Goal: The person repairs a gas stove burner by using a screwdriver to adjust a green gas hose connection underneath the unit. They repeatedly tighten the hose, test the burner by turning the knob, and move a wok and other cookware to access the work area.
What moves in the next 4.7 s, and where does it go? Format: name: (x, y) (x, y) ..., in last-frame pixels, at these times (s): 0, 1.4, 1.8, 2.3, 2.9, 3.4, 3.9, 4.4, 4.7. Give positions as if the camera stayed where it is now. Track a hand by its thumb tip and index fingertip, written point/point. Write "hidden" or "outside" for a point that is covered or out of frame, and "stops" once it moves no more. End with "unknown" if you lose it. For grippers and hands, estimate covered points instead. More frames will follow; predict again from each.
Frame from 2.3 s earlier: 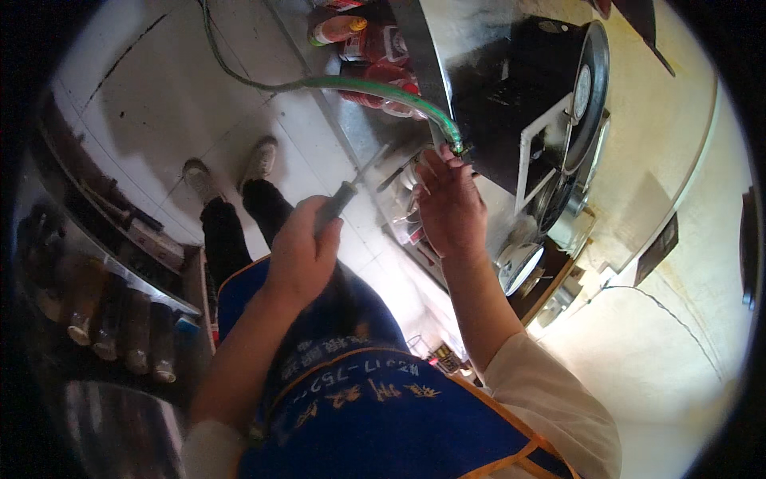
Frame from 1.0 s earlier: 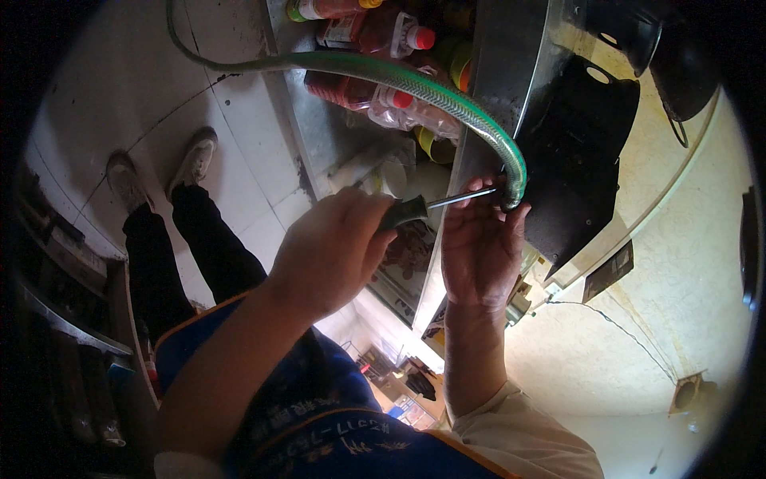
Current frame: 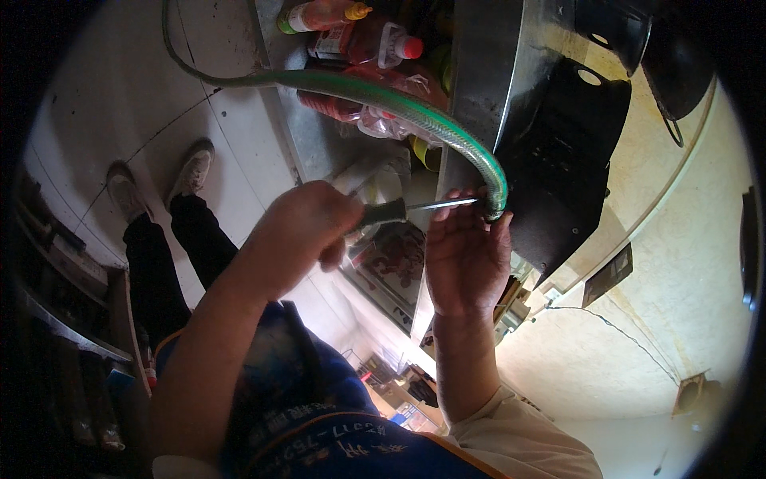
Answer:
green-handled screwdriver: (397, 211) (381, 229) (408, 300) (482, 247) (491, 259) stops
green gas hose: (341, 84) (363, 92) (357, 112) hidden hidden outside outside (234, 38) (350, 14)
gas burner with dark, rusty bowl: (569, 162) (569, 162) (569, 162) (569, 162) (575, 154) (568, 156) (555, 148) (553, 138) (562, 151)
left hand: (353, 216)/(345, 211) (320, 209)/(325, 251) (359, 316)/(356, 288) (379, 172)/(380, 144) (406, 159)/(372, 137) (391, 176)/(363, 155) (417, 201)/(397, 175) (376, 207)/(361, 195) (388, 202)/(362, 176)
right hand: (512, 219)/(489, 195) (506, 222)/(476, 195) (431, 298)/(399, 288) (480, 248)/(476, 250) (518, 213)/(497, 221) (511, 213)/(488, 220) (504, 216)/(483, 224) (487, 216)/(475, 219) (504, 222)/(486, 227)

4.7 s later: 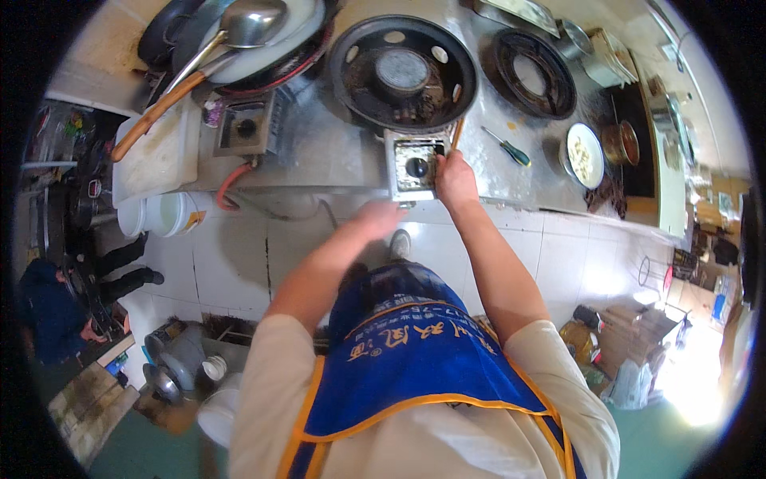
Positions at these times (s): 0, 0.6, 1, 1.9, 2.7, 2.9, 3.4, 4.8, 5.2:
green gas hose: (326, 210) (307, 205) (319, 216) (342, 239) (299, 230) (326, 208) (290, 219) (309, 226) (300, 251)
gas burner with dark, rusty bowl: (405, 96) (401, 98) (400, 100) (396, 100) (398, 102) (394, 100) (394, 99) (383, 123) (354, 121)
left hand: (403, 212)/(394, 212) (397, 216)/(388, 212) (398, 216)/(384, 213) (393, 212)/(378, 222) (393, 217)/(380, 214) (389, 216)/(379, 219) (391, 215)/(379, 217) (332, 277)/(324, 278) (340, 299)/(334, 295)
right hand: (440, 157)/(448, 163) (435, 159)/(445, 165) (436, 160)/(446, 166) (431, 160)/(442, 166) (432, 161)/(442, 166) (431, 160)/(442, 165) (430, 159)/(440, 164) (408, 200)/(416, 196) (361, 193)/(375, 195)

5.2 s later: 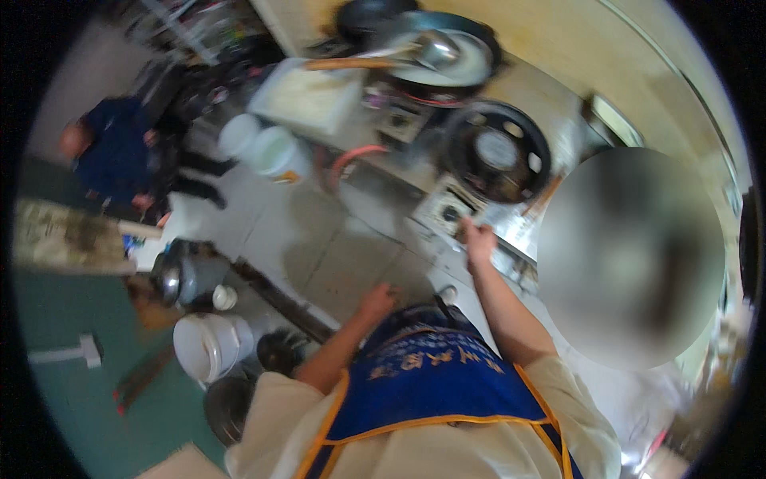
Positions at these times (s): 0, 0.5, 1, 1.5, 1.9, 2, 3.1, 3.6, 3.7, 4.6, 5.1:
green gas hose: (389, 239) (359, 241) (326, 243) (328, 243) (320, 246) (324, 248) (366, 250) (362, 205) (362, 205) (363, 222) (361, 225)
gas burner with dark, rusty bowl: (485, 165) (447, 135) stops
gas burner with grey and silver bowl: (165, 156) (165, 156) (165, 156) (165, 156) (219, 153) (225, 151) (595, 151) (626, 149) (618, 144) (593, 122) (584, 116)
left hand: (399, 295)/(394, 290) (361, 311)/(358, 304) (369, 299)/(361, 295) (347, 298)/(342, 291) (333, 301)/(330, 300) (332, 301)/(328, 302) (361, 291)/(357, 288) (344, 237)/(341, 229) (342, 236)/(339, 230) (340, 258)/(333, 253) (340, 263)/(335, 259)
right hand: (467, 218)/(473, 227) (230, 211)/(234, 184) (324, 160)/(328, 159) (227, 187)/(247, 189) (236, 149)/(272, 151) (244, 152)/(280, 153) (648, 251)/(629, 237) (642, 291)/(624, 270) (638, 286)/(621, 267) (627, 236)/(613, 225) (628, 232)/(612, 224)

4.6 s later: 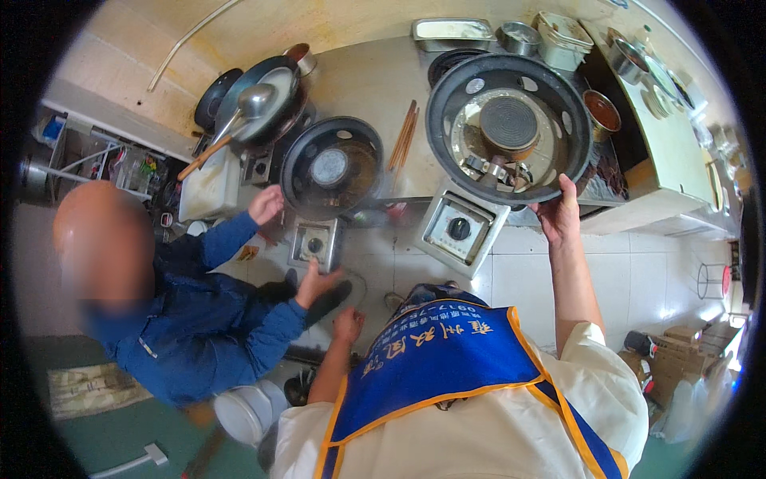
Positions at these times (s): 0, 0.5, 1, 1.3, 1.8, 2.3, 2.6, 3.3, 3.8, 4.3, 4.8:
green gas hose: (357, 278) (357, 281) (358, 276) (369, 275) (381, 272) (389, 260) (397, 256) (384, 249) (395, 247) stops
gas burner with grey and silver bowl: (500, 148) (495, 147) (496, 145) (497, 141) (491, 146) (464, 135) (459, 123) (465, 141) (456, 154) (461, 166) (470, 172)
left hand: (362, 316)/(354, 316) (365, 319)/(359, 319) (366, 318)/(361, 318) (374, 315)/(367, 313) (390, 315)/(386, 314) (402, 295)/(397, 297) (398, 283)/(392, 286) (430, 255)/(419, 252) (447, 238)/(442, 236) (450, 231)/(440, 232) (451, 232)/(444, 232)
right hand: (563, 175)/(547, 167) (562, 170)/(546, 168) (559, 171)/(543, 165) (552, 173)/(543, 169) (521, 155)/(514, 151) (489, 136)/(479, 136) (494, 122)/(489, 121) (471, 175)/(477, 176) (488, 187)/(493, 189) stops

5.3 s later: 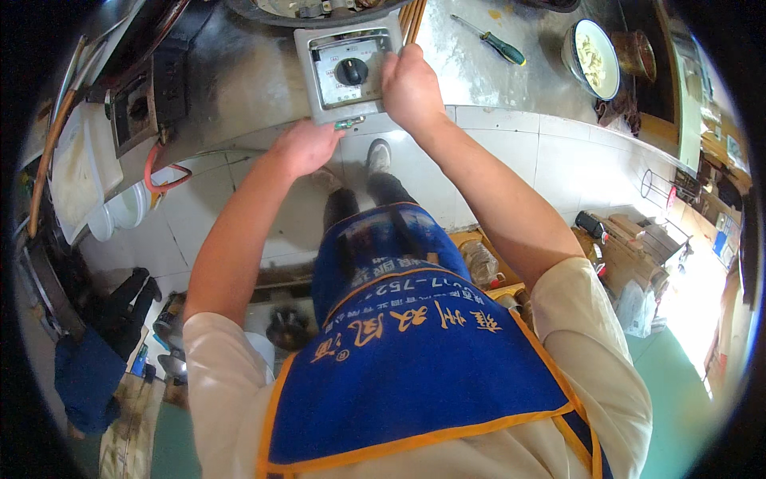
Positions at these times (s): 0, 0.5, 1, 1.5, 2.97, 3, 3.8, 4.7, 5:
green gas hose: (251, 150) (262, 147) (259, 146) (255, 151) (320, 134) (320, 134) (312, 129) (300, 139) (300, 139)
gas burner with grey and silver bowl: (339, 24) (338, 23) (335, 24) outside outside outside outside stops
left hand: (342, 134)/(331, 132) (346, 132)/(337, 135) (352, 134)/(346, 131) (353, 134)/(349, 123) (316, 148)/(307, 151) (316, 148)/(307, 151) (308, 140)/(297, 140) (294, 157)/(274, 148) (301, 187)/(290, 180)
right hand: (389, 57)/(404, 66) (388, 58)/(401, 67) (389, 59)/(402, 69) (388, 58)/(401, 65) (360, 82)/(358, 79) (359, 82)/(358, 79) (442, 140)/(445, 141) (442, 128)/(442, 127) (488, 58)/(488, 49)

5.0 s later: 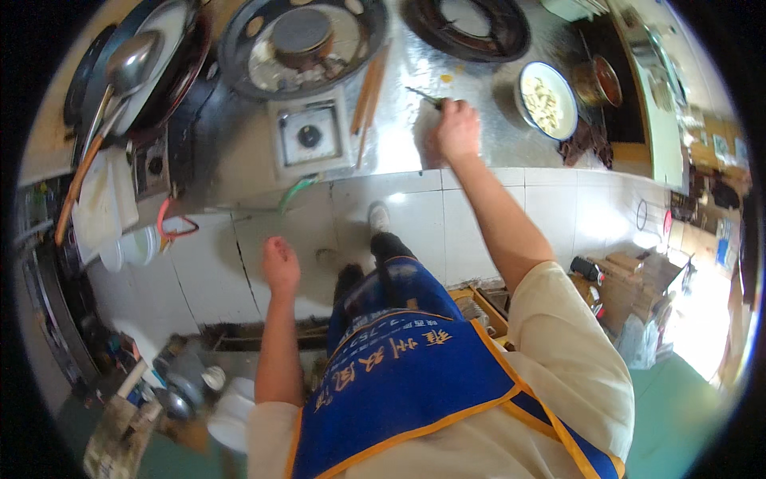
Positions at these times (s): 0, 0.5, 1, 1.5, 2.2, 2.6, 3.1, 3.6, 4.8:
green-handled screwdriver: (436, 102) (430, 175) (329, 244) (341, 226) (338, 216) (331, 217) (332, 216) (331, 210) (341, 207)
left hand: (288, 246)/(279, 239) (368, 253)/(359, 237) (346, 260)/(343, 250) (354, 238)/(351, 230) (352, 225)/(347, 219) (339, 225)/(340, 218) (344, 225)/(336, 215) (345, 216)/(332, 209) (348, 214)/(346, 205)
right hand: (444, 121)/(444, 112) (434, 187)/(439, 179) (344, 182)/(333, 164) (343, 169)/(332, 158) (337, 177)/(325, 166) (335, 179)/(320, 168) (335, 178)/(324, 166) stops

